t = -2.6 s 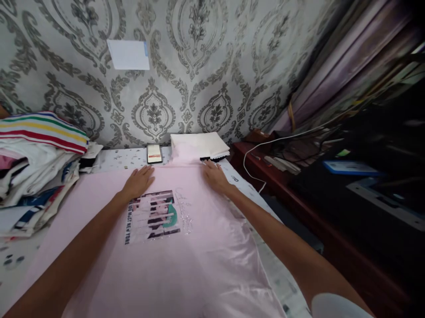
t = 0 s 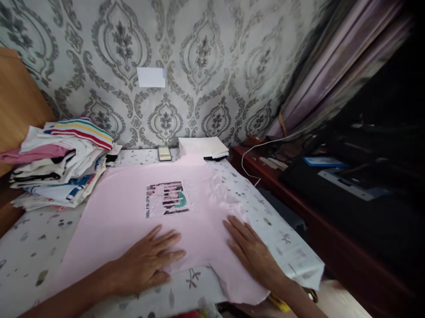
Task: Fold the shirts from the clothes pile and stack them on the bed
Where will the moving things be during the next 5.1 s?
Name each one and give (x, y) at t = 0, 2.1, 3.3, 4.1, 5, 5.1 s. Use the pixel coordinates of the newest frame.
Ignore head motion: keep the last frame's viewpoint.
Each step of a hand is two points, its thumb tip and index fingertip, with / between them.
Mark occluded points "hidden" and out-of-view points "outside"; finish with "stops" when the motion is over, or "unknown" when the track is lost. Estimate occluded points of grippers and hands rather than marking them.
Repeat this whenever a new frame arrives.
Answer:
left hand: (169, 281)/(187, 252) (123, 167)/(125, 169) (153, 177)/(155, 171) (195, 186)/(200, 186) (134, 183)/(131, 174) (137, 182)/(133, 173)
right hand: (229, 241)/(221, 222) (196, 147)/(199, 146) (211, 180)/(207, 180) (205, 181)/(203, 182) (203, 181)/(202, 185) (198, 174)/(196, 177)

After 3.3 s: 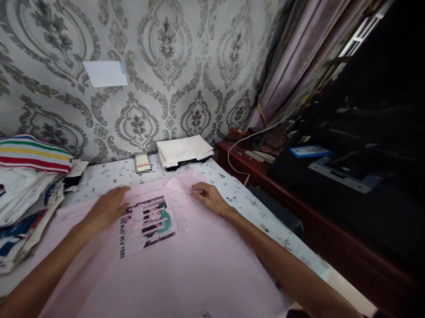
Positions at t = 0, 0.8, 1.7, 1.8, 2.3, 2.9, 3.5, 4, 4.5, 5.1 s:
left hand: (125, 200)/(128, 191) (179, 201)/(184, 199) (102, 211)/(98, 199) (105, 209)/(101, 197) (69, 216)/(79, 215) (63, 215)/(70, 215) (64, 220)/(72, 219) (76, 206)/(79, 207) (81, 202)/(78, 210) (76, 205)/(80, 198)
right hand: (195, 191)/(192, 191) (188, 194)/(187, 194) (187, 194)/(187, 198) (180, 185)/(179, 188) (179, 205)/(177, 196) (192, 191)/(189, 193) (192, 198)/(191, 202) (193, 168)/(195, 171) (192, 168)/(194, 170) (184, 176)/(182, 170)

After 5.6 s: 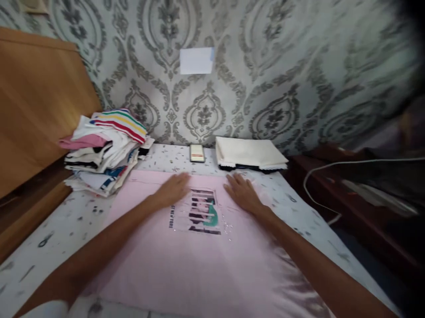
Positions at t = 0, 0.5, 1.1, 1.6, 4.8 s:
left hand: (185, 187)/(186, 177) (147, 179)/(141, 169) (150, 185)/(148, 174) (143, 205)/(147, 187) (110, 235)/(102, 240)
right hand: (226, 184)/(229, 175) (223, 184)/(226, 175) (236, 186)/(239, 179) (293, 258)/(293, 238) (262, 224)/(267, 229)

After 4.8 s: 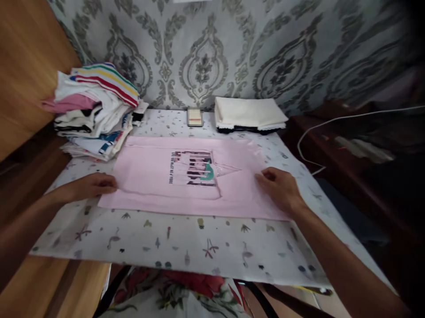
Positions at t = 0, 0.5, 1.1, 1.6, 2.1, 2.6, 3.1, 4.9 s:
left hand: (118, 189)/(113, 194) (120, 182)/(120, 178) (248, 193)/(254, 186) (251, 189)/(253, 178) (198, 202)/(202, 180) (127, 181)/(132, 168) (123, 202)/(120, 200) (148, 168)/(155, 155)
right hand: (256, 175)/(260, 179) (261, 172)/(260, 172) (307, 186)/(293, 196) (292, 206)/(285, 201) (234, 177)/(233, 164) (234, 178)/(233, 164) (234, 178)/(233, 165) (285, 176)/(274, 168)

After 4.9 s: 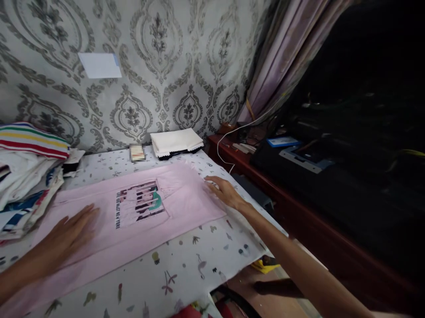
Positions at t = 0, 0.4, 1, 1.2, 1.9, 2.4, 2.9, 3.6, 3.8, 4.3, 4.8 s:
pink printed T-shirt: (138, 207) (140, 209) (139, 209) (139, 210) (138, 211) (146, 217) (139, 209) (128, 218) (130, 213) (124, 217) (119, 224)
left hand: (89, 221)/(97, 203) (93, 185)/(93, 182) (80, 187)/(81, 191) (76, 189)/(77, 191) (149, 171)/(152, 168) (188, 168)/(194, 165) (171, 157)/(174, 158) (130, 175)/(137, 173) (128, 177)/(135, 176) (146, 179)/(150, 172) (149, 201)/(148, 202)
right hand: (207, 182)/(202, 178) (184, 164)/(181, 157) (187, 163)/(185, 162) (187, 164)/(184, 159) (215, 193)/(216, 190) (216, 208)/(221, 210) (199, 203)/(202, 207) (160, 235)/(155, 243) (158, 237)/(153, 246) (128, 256)/(126, 231) (167, 239)/(161, 226)

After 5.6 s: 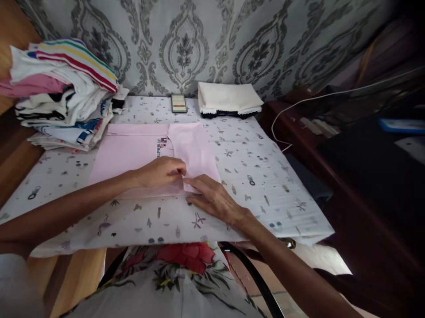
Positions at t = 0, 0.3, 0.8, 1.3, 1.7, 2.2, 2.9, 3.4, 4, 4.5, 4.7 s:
pink printed T-shirt: (158, 155) (154, 154) (154, 156) (154, 155) (153, 156) (151, 160) (155, 156) (152, 155) (156, 160) (157, 154) (157, 154)
left hand: (180, 175)/(183, 179) (186, 168)/(186, 168) (185, 180)/(189, 173) (188, 165)/(188, 166) (179, 159)/(182, 163) (167, 153)/(174, 152) (178, 187)/(182, 192) (192, 181)/(196, 159) (174, 124)/(175, 125) (183, 125)/(185, 118) (188, 135)/(189, 126)
right hand: (190, 196)/(181, 183) (195, 181)/(184, 177) (195, 174)/(191, 176) (199, 178)/(193, 181) (186, 188)/(179, 190) (198, 184)/(193, 181) (208, 184)/(210, 189) (199, 178)/(195, 162) (172, 173)/(172, 155) (170, 175)/(171, 158) (173, 174)/(172, 160)

